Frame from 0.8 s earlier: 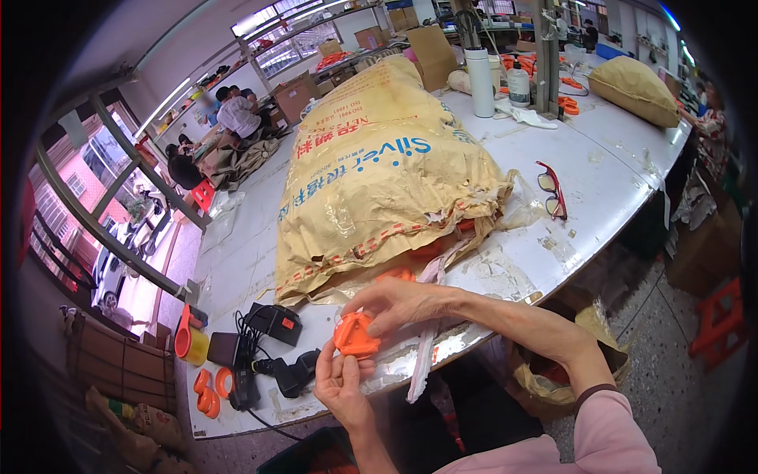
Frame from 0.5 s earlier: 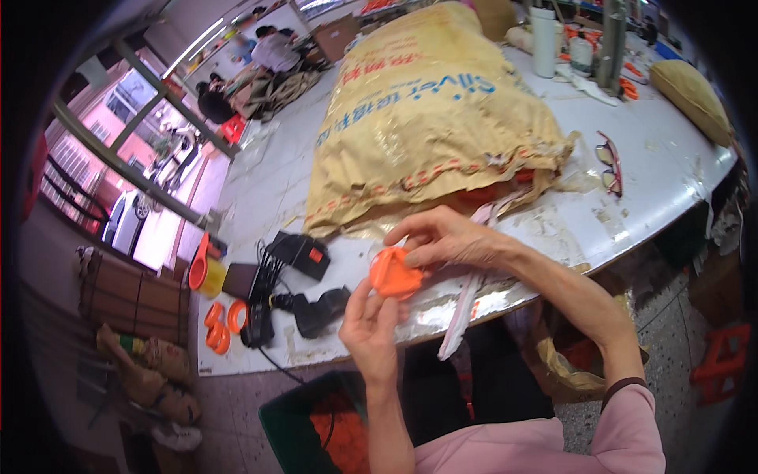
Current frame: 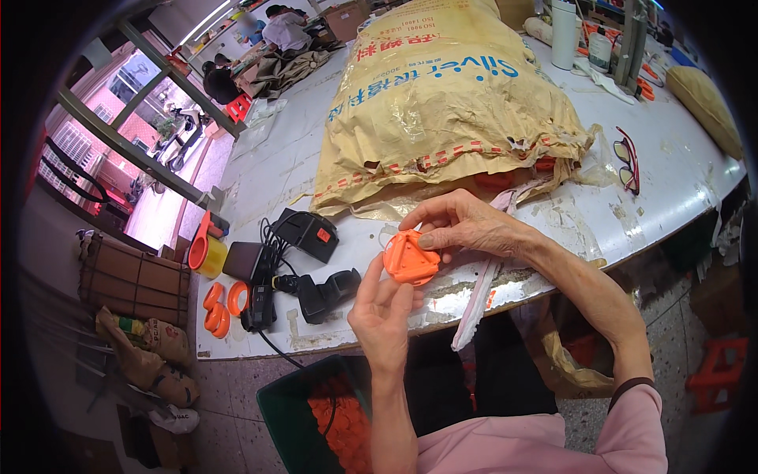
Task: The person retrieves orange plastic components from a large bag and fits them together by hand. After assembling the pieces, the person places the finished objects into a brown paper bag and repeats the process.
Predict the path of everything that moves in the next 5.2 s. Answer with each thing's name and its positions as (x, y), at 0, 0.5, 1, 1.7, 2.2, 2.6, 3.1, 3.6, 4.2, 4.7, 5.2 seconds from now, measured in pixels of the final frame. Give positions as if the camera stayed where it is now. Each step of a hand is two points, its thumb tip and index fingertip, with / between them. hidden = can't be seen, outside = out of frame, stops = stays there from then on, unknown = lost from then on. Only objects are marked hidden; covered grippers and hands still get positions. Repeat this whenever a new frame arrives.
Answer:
orange plastic component with triangular recess: (411, 257) (488, 261) (578, 325) hidden hidden hidden hidden hidden hidden hidden hidden
orange plastic component with triangular recess: hidden hidden hidden hidden hidden hidden (411, 215) (427, 249) (399, 260) (394, 262) (393, 266)
left hand: (408, 285)/(383, 255) (411, 286)/(391, 258) (405, 283)/(390, 254) (419, 287)/(405, 260) (436, 283)/(425, 254) (426, 287)/(416, 261) (423, 286)/(410, 259) (411, 284)/(381, 254) (386, 283)/(375, 260) stops
right hand: (420, 245)/(406, 236) (502, 249)/(483, 229) (585, 322)/(585, 310) (449, 232)/(435, 218) (384, 184)/(360, 172) (391, 179)/(368, 180) (409, 230)/(404, 202) (428, 253)/(408, 228) (430, 272)/(382, 243) (428, 270)/(380, 244) (425, 277)/(384, 255)

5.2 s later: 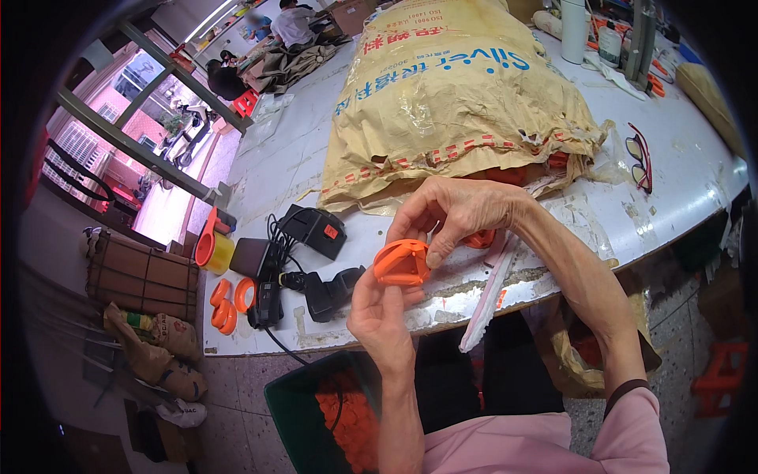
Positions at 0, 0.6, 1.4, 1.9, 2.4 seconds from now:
right hand: (434, 275)/(392, 252) (428, 259)/(398, 249) (426, 260)/(387, 238) (431, 271)/(388, 241) (432, 268)/(392, 239)

